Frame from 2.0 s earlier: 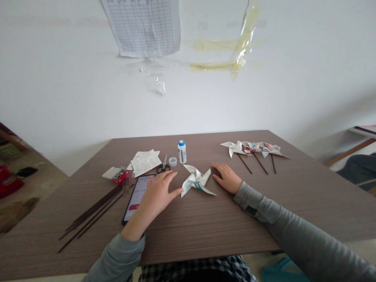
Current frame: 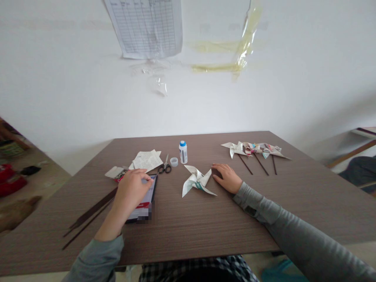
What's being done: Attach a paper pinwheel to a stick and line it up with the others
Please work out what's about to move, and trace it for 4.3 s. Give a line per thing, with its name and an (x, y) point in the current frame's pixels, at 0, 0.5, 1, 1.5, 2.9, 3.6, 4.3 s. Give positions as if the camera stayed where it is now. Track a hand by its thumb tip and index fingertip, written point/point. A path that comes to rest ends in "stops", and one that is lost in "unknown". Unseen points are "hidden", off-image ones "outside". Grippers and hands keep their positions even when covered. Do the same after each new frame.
thin dark brown stick: (140, 183) (168, 197) (173, 190) (173, 189) (176, 178) (187, 181) (188, 181)
left hand: (148, 179)/(150, 183) (175, 180)/(178, 182) (176, 180)/(179, 184) (173, 186)/(176, 187) (175, 177)/(179, 177) (184, 180)/(189, 181) (184, 181)/(190, 182)
right hand: (213, 175)/(208, 169) (213, 176)/(208, 169) (211, 170)/(206, 167) (196, 180)/(197, 174) (204, 176)/(199, 178) (205, 172)/(202, 175) (206, 173)/(202, 175)

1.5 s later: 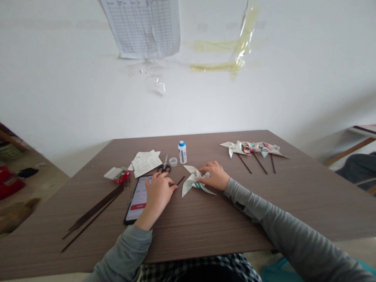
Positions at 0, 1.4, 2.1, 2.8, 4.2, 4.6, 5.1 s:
white and teal paper pinwheel: (197, 181) (203, 183) (203, 180) (203, 180) (203, 178) (204, 180) (205, 181)
thin dark brown stick: (173, 189) (176, 178) (187, 181) (187, 181) (188, 180) (186, 187) (186, 188)
left hand: (172, 186)/(176, 187) (175, 177)/(179, 177) (183, 180)/(188, 181) (183, 181)/(190, 182) (181, 181)/(189, 181) (180, 188)/(187, 191) (179, 187)/(185, 191)
right hand: (195, 180)/(196, 173) (204, 176)/(199, 178) (205, 172)/(201, 175) (205, 172)/(201, 175) (203, 175)/(202, 176) (206, 181)/(204, 180) (205, 182)/(205, 181)

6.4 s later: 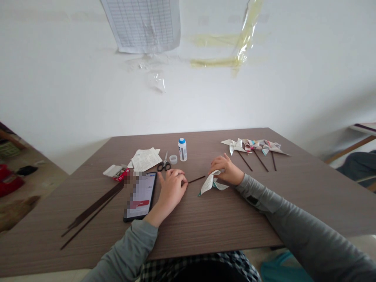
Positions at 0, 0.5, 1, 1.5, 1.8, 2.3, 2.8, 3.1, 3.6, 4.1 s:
white and teal paper pinwheel: (212, 181) (208, 178) (208, 174) (209, 174) (208, 175) (208, 175) (208, 174) (208, 174) (208, 173) (206, 178)
left hand: (183, 183)/(186, 187) (182, 179)/(189, 178) (183, 179)/(191, 179) (183, 179)/(191, 179) (183, 178)/(191, 179) (183, 178)/(191, 179) (183, 178)/(191, 179) (184, 177)/(191, 179) (184, 178)/(191, 179) (183, 185)/(190, 184)
right hand: (209, 176)/(208, 176) (209, 171)/(206, 172) (210, 167)/(207, 167) (212, 165)/(207, 167) (213, 165)/(208, 169) (212, 165)/(208, 168) (211, 166)/(208, 169) (212, 165)/(208, 169) (211, 167)/(205, 166) (206, 175)/(207, 176)

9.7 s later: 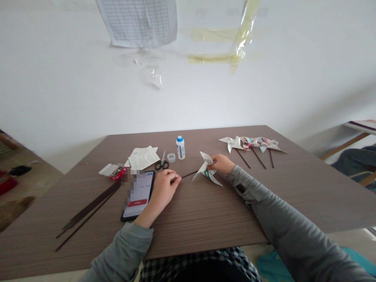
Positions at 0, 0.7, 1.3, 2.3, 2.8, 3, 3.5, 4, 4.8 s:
white and teal paper pinwheel: (206, 168) (208, 168) (204, 163) (210, 156) (210, 156) (206, 155) (206, 148) (215, 145) (214, 145)
thin dark brown stick: (190, 174) (192, 178) (191, 175) (202, 169) (200, 173) (201, 171) (218, 158) (223, 157) (223, 160)
left hand: (177, 178)/(181, 181) (180, 184)/(183, 186) (181, 180)/(182, 183) (198, 174)/(197, 178) (187, 184)/(190, 176) (184, 187)/(188, 178) (183, 187)/(187, 177) (183, 188)/(187, 177) (175, 186)/(179, 179)
right hand: (206, 168)/(206, 169) (209, 166)/(208, 168) (202, 163)/(203, 164) (218, 166)/(212, 163) (202, 178)/(194, 174) (200, 179)/(195, 177) (218, 166)/(214, 165) (219, 163)/(217, 164) (203, 179)/(197, 169)

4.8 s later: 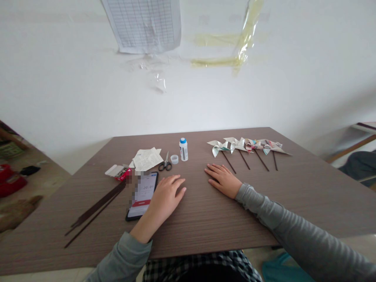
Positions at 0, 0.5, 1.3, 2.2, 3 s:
left hand: (181, 186)/(185, 180) (140, 194)/(147, 182) (139, 197)/(145, 183) stops

